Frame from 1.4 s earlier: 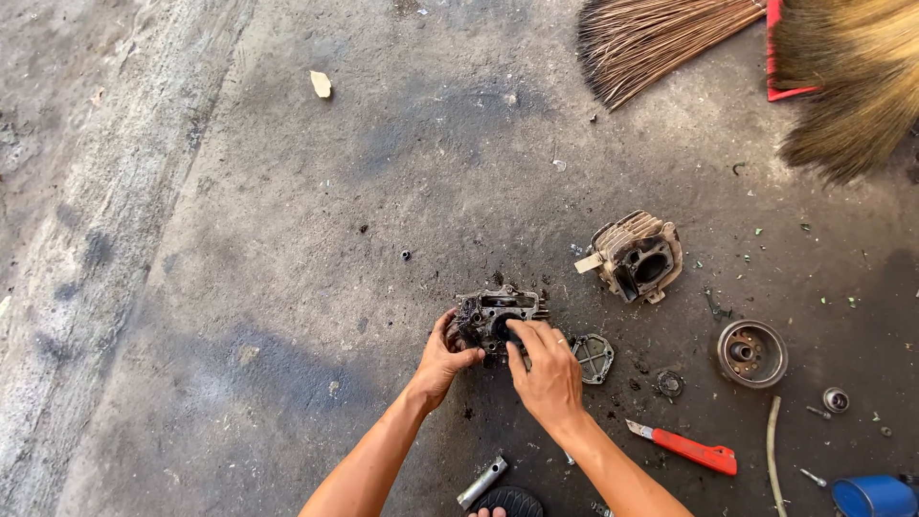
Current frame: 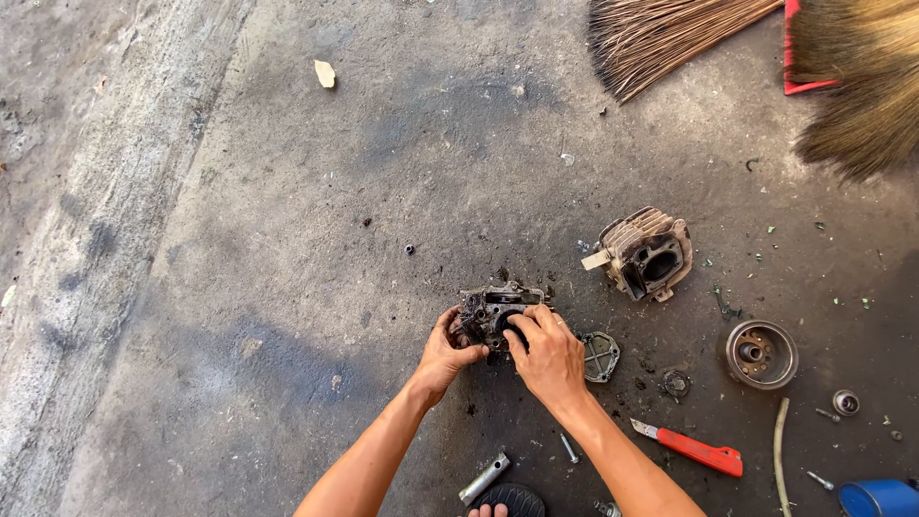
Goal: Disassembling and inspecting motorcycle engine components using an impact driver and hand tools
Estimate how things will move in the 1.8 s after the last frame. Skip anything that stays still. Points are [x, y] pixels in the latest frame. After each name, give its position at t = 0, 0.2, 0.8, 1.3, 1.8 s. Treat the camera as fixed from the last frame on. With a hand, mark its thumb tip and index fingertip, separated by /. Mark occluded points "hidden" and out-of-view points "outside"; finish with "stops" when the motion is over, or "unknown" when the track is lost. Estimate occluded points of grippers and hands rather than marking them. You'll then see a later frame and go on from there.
left hand: [496, 357]/[465, 307] [496, 356]/[465, 307] [498, 355]/[467, 307] [497, 353]/[451, 289] [498, 352]/[546, 295]
right hand: [511, 331]/[513, 323] [511, 332]/[513, 323] [510, 331]/[513, 323] [557, 340]/[566, 301] [643, 389]/[640, 353]

